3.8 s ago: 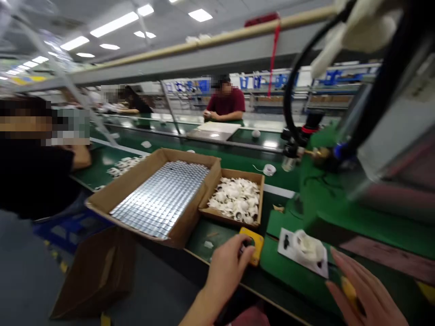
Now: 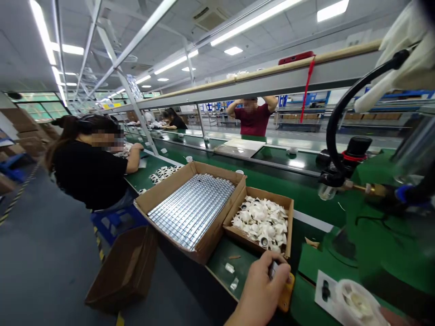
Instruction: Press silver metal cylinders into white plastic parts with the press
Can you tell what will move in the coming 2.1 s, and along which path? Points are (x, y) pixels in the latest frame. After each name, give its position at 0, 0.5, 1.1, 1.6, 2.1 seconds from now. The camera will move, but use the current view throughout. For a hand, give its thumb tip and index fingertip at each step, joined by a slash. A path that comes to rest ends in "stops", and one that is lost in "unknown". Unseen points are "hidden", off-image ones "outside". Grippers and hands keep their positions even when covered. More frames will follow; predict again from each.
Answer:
stack of silver metal cylinders: (273, 270) (271, 270) (267, 269) (301, 295) (335, 301)
white plastic part: (355, 302) (355, 302) (355, 302) outside hidden
left hand: (286, 266)/(288, 269) (286, 302)/(285, 288) (285, 273)/(283, 265) (310, 275)/(308, 290) (348, 285)/(336, 294)

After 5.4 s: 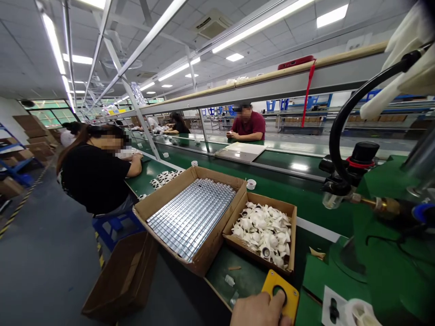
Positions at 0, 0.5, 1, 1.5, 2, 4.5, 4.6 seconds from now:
stack of silver metal cylinders: hidden (282, 315) (284, 315) (279, 321) (306, 325) hidden (306, 311)
white plastic part: (367, 320) (364, 325) outside hidden hidden hidden hidden
left hand: (288, 317)/(285, 296) (303, 309)/(311, 308) (302, 310)/(313, 316) (298, 312)/(306, 321) (320, 294)/(320, 298) outside/(348, 323) outside/(330, 308)

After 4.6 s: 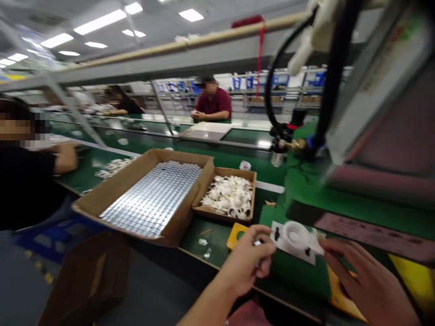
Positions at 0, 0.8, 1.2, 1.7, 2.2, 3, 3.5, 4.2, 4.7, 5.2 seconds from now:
stack of silver metal cylinders: (258, 243) (249, 238) hidden hidden hidden (294, 238) (306, 235) (285, 240) (258, 247) hidden
white plastic part: (315, 242) (297, 241) (295, 244) (295, 244) (295, 244) hidden hidden hidden hidden hidden
white plastic part: hidden hidden hidden hidden hidden hidden hidden (357, 242) (294, 229) (295, 232)
left hand: (279, 250)/(273, 235) (259, 235)/(257, 234) (244, 242)/(247, 237) (242, 246)/(243, 237) (251, 239)/(257, 240) (305, 221)/(298, 233) (316, 220)/(301, 224) (304, 216)/(303, 216) (264, 242)/(258, 227) (256, 237)/(257, 237)
right hand: (325, 260)/(319, 250) (314, 253)/(296, 240) (354, 290)/(348, 266) (356, 313)/(352, 289) (344, 283)/(339, 268) outside outside/(433, 249) (391, 256)/(383, 256) (326, 239)/(316, 241) (323, 247)/(303, 238)

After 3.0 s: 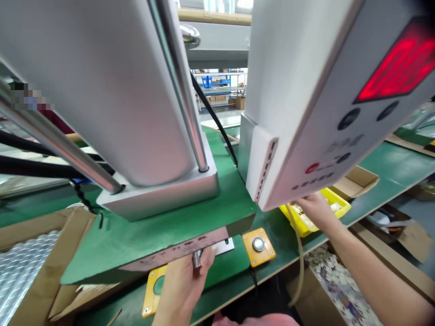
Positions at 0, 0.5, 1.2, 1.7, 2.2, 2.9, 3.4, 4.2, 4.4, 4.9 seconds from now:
stack of silver metal cylinders: (198, 259) (204, 249) (191, 269) (173, 298) hidden hidden (165, 324) outside (170, 310) (203, 232)
white plastic part: hidden hidden (250, 212) (211, 236) (215, 236) (215, 236) (227, 225) hidden hidden hidden
left hand: (203, 232)/(201, 249) (207, 227)/(200, 238) (202, 227)/(205, 224) (176, 288)/(170, 269) (169, 287)/(176, 280) (164, 301)/(168, 288) (167, 296)/(166, 274) (151, 324)/(161, 307) (164, 309)/(170, 302) (199, 229)/(205, 232)
right hand: (290, 195)/(283, 194) (279, 181)/(281, 187) (260, 215)/(259, 216) (226, 233)/(222, 239) (231, 237)/(216, 241) (266, 254)/(257, 247) (210, 242)/(210, 224) unknown

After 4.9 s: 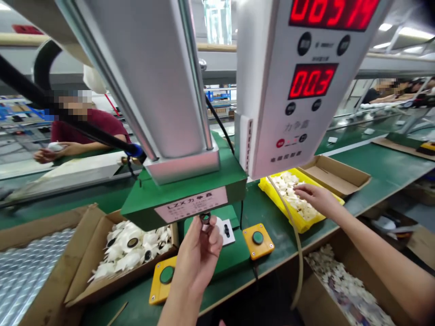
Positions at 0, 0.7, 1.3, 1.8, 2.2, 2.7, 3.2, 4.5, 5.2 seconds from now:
stack of silver metal cylinders: (205, 219) (193, 242) (190, 251) (191, 256) (193, 266) (196, 266) hidden (187, 256) (199, 233)
white plastic part: hidden hidden hidden hidden (214, 230) (216, 230) (217, 231) (205, 218) hidden
left hand: (202, 216)/(208, 219) (192, 232)/(198, 227) (188, 239)/(194, 237) (186, 242)/(199, 242) (188, 247)/(203, 253) (190, 250)/(205, 257) (173, 297)/(171, 282) (185, 239)/(197, 247) (200, 240)/(199, 238)
right hand: (294, 193)/(292, 193) (275, 185)/(277, 181) (289, 188)/(288, 188) (281, 194)/(279, 187) (220, 234)/(207, 230) (225, 249)/(212, 237) (263, 254)/(258, 242) (200, 225)/(202, 206) (284, 181)/(282, 182)

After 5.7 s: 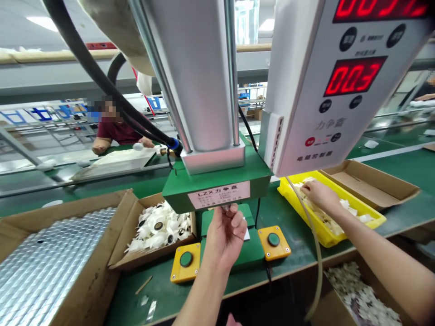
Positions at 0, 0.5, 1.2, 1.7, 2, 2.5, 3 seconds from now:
white plastic part: hidden (270, 205) (231, 222) (233, 226) (231, 226) (231, 226) (254, 228)
left hand: (221, 203)/(228, 208) (211, 213)/(218, 207) (227, 236)/(231, 220) (227, 239)/(230, 225) (192, 260)/(193, 248) (186, 271)/(190, 261) (196, 242)/(196, 233)

